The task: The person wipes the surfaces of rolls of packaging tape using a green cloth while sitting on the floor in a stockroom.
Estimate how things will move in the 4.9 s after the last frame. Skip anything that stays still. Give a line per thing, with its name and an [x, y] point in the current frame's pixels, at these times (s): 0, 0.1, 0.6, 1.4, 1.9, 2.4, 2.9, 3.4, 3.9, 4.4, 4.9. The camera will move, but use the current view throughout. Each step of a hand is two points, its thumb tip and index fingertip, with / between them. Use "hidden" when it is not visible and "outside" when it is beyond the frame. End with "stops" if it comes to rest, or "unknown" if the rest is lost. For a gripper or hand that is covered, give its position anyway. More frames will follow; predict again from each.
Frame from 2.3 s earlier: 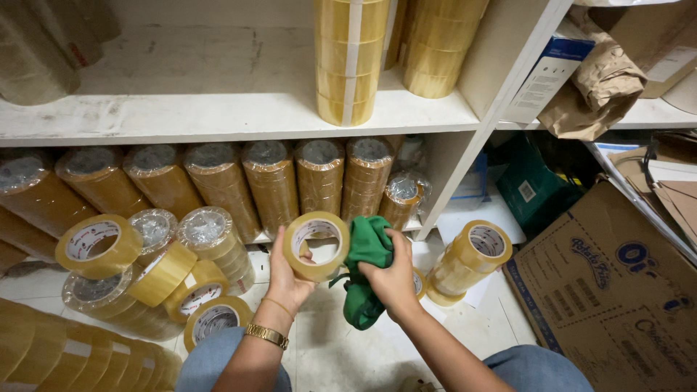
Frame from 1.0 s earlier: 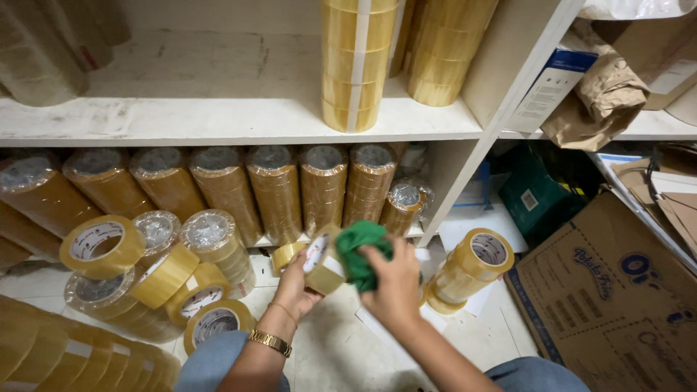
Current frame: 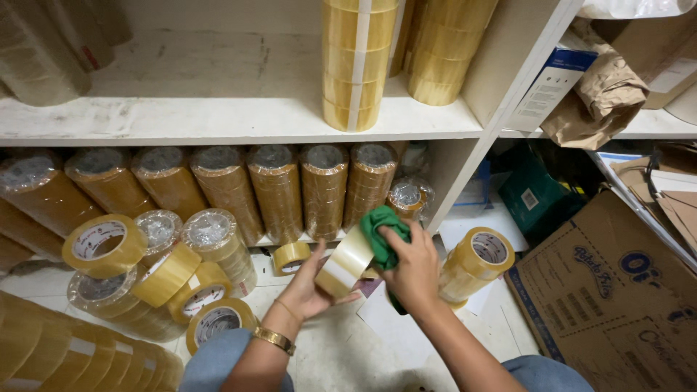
green cloth: [383, 237] [391, 230] [366, 243] [393, 267] [368, 286] [372, 263] [380, 254] [347, 278] [380, 250] [351, 276] [380, 249]
roll of clear yellowish packing tape: [346, 261] [352, 251] [337, 266] [345, 259] [321, 238] [343, 264] [336, 253] [326, 241] [344, 261] [308, 240] [350, 268]
left hand: [327, 245]/[352, 262] [312, 232]/[340, 252] [350, 263]/[335, 252] [334, 262]/[346, 251] [291, 240]/[325, 232] [340, 255]/[351, 258] [316, 246]/[340, 245] [306, 243]/[333, 243] [337, 245]/[347, 255] [291, 231]/[304, 239] [346, 255]/[345, 256]
right hand: [379, 273]/[383, 237] [384, 265]/[389, 232] [376, 277]/[364, 251] [369, 279]/[380, 238] [341, 281]/[360, 249] [360, 277]/[369, 238] [366, 276]/[377, 239] [344, 316]/[344, 268] [372, 275]/[378, 239] [352, 307]/[346, 269] [376, 275]/[378, 240]

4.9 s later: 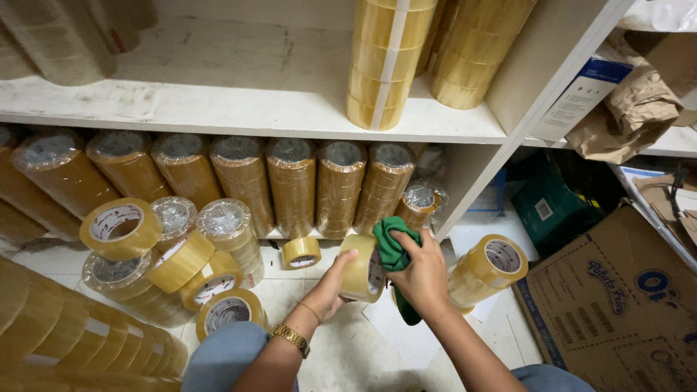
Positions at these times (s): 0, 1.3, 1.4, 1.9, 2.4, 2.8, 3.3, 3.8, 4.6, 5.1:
green cloth: [394, 250] [373, 246] [387, 242] [378, 245] [401, 255] [413, 232] [392, 243] [376, 249] [413, 244] [377, 243]
roll of clear yellowish packing tape: [362, 268] [337, 241] [343, 241] [338, 245] [361, 241] [368, 236] [346, 244] [333, 245] [371, 238] [335, 243]
left hand: [359, 254]/[356, 255] [347, 249]/[339, 246] [342, 246]/[337, 243] [349, 252]/[344, 247] [344, 250]/[355, 243] [352, 253]/[344, 236] [340, 255]/[345, 244] [345, 255]/[334, 239] [343, 255]/[351, 242] [352, 254]/[346, 241]
right hand: [388, 276]/[392, 242] [373, 283]/[370, 254] [378, 277]/[386, 242] [378, 271]/[370, 251] [387, 264]/[403, 234] [404, 267]/[408, 236] [380, 279]/[390, 241] [376, 271]/[363, 258] [400, 259]/[415, 228] [383, 268]/[367, 258]

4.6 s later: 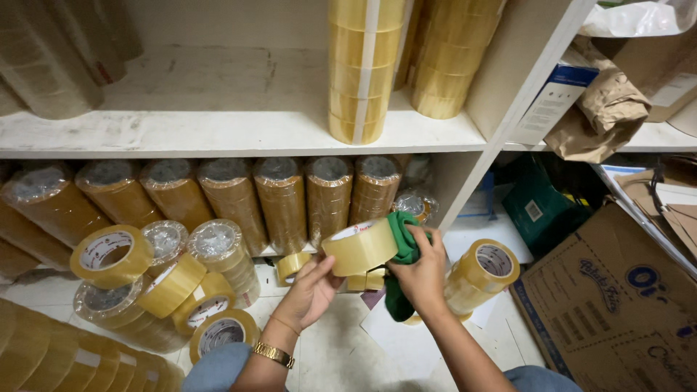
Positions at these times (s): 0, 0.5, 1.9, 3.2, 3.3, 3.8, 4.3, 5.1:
green cloth: [402, 250] [364, 251] [399, 240] [379, 285] [374, 268] [350, 283] [357, 303] [358, 299]
roll of clear yellowish packing tape: [360, 247] [326, 254] [354, 256] [329, 251] [315, 244] [339, 253] [343, 256] [342, 258]
left hand: [333, 265]/[341, 251] [343, 264]/[337, 251] [340, 282]/[313, 243] [289, 254]/[325, 242] [285, 248]/[315, 241] [319, 255]/[336, 254] [321, 256]/[348, 256] [324, 257]/[338, 254]
right hand: [391, 266]/[403, 235] [372, 275]/[356, 266] [388, 277]/[392, 243] [366, 288]/[376, 251] [364, 294]/[372, 252] [359, 303]/[346, 283] [352, 278]/[372, 270] [346, 306]/[358, 273]

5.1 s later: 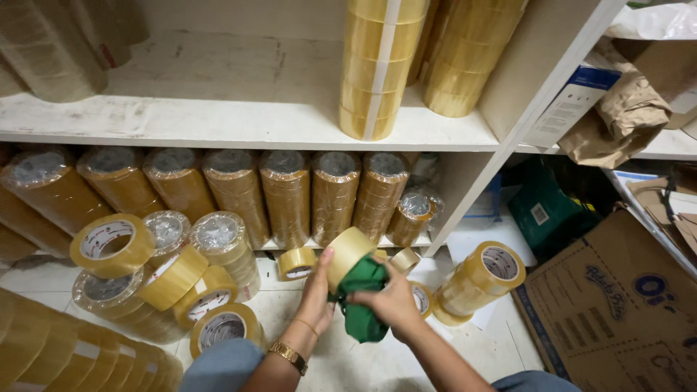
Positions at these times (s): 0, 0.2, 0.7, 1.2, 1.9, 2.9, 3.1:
green cloth: [364, 298] [374, 292] [355, 278] [362, 298] [360, 277] [359, 297] [372, 284]
roll of clear yellowish packing tape: [350, 256] [355, 248] [339, 264] [336, 261] [345, 256] [345, 250] [331, 238]
left hand: [331, 254]/[344, 252] [334, 250]/[338, 249] [326, 244]/[345, 255] [332, 256]/[335, 251] [342, 247]/[339, 256] [339, 258]/[345, 255] [330, 249]/[328, 261]
right hand: [352, 305]/[365, 272] [367, 287]/[366, 270] [368, 300]/[342, 280] [355, 287]/[357, 277] [356, 305]/[354, 269] [356, 290]/[364, 266] [368, 282]/[371, 269]

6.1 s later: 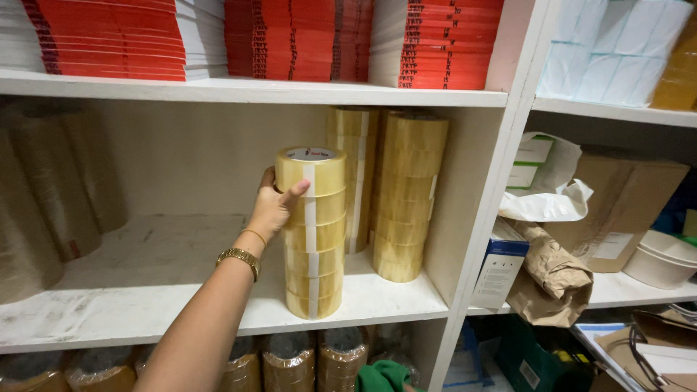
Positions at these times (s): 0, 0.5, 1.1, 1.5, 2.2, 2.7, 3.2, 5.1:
left hand: [312, 184]/[290, 173] [323, 191]/[294, 174] [311, 206]/[277, 199] outside outside outside outside outside

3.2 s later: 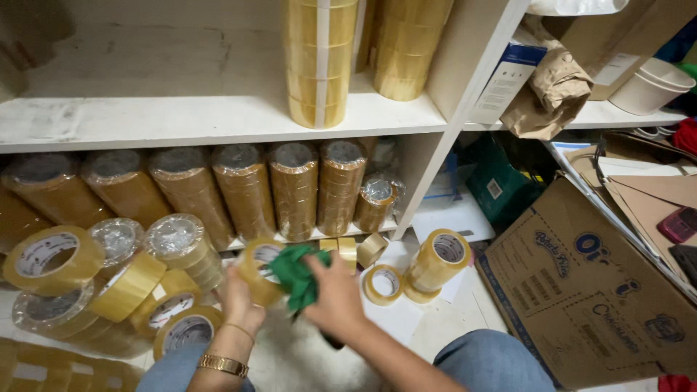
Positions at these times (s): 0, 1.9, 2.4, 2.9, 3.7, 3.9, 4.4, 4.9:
green cloth: [296, 277] [325, 268] [331, 268] [339, 284] [348, 283] [321, 293] [358, 284] [343, 295]
roll of clear yellowish packing tape: [264, 270] [295, 292] [301, 290] [310, 294] [320, 291] [302, 267] [320, 286] [292, 265]
left hand: [239, 266]/[254, 265] [308, 260]/[304, 258] [316, 259]/[307, 260] [338, 277]/[329, 278] [301, 263]/[316, 286] [286, 258]/[304, 263] [305, 259]/[318, 280] [268, 252]/[288, 260]
right hand: [298, 306]/[303, 266] outside/[692, 253] [596, 263]/[617, 251] [314, 295]/[345, 241] [337, 274]/[353, 247] [314, 304]/[321, 268] [345, 270]/[363, 249] [329, 299]/[334, 267]

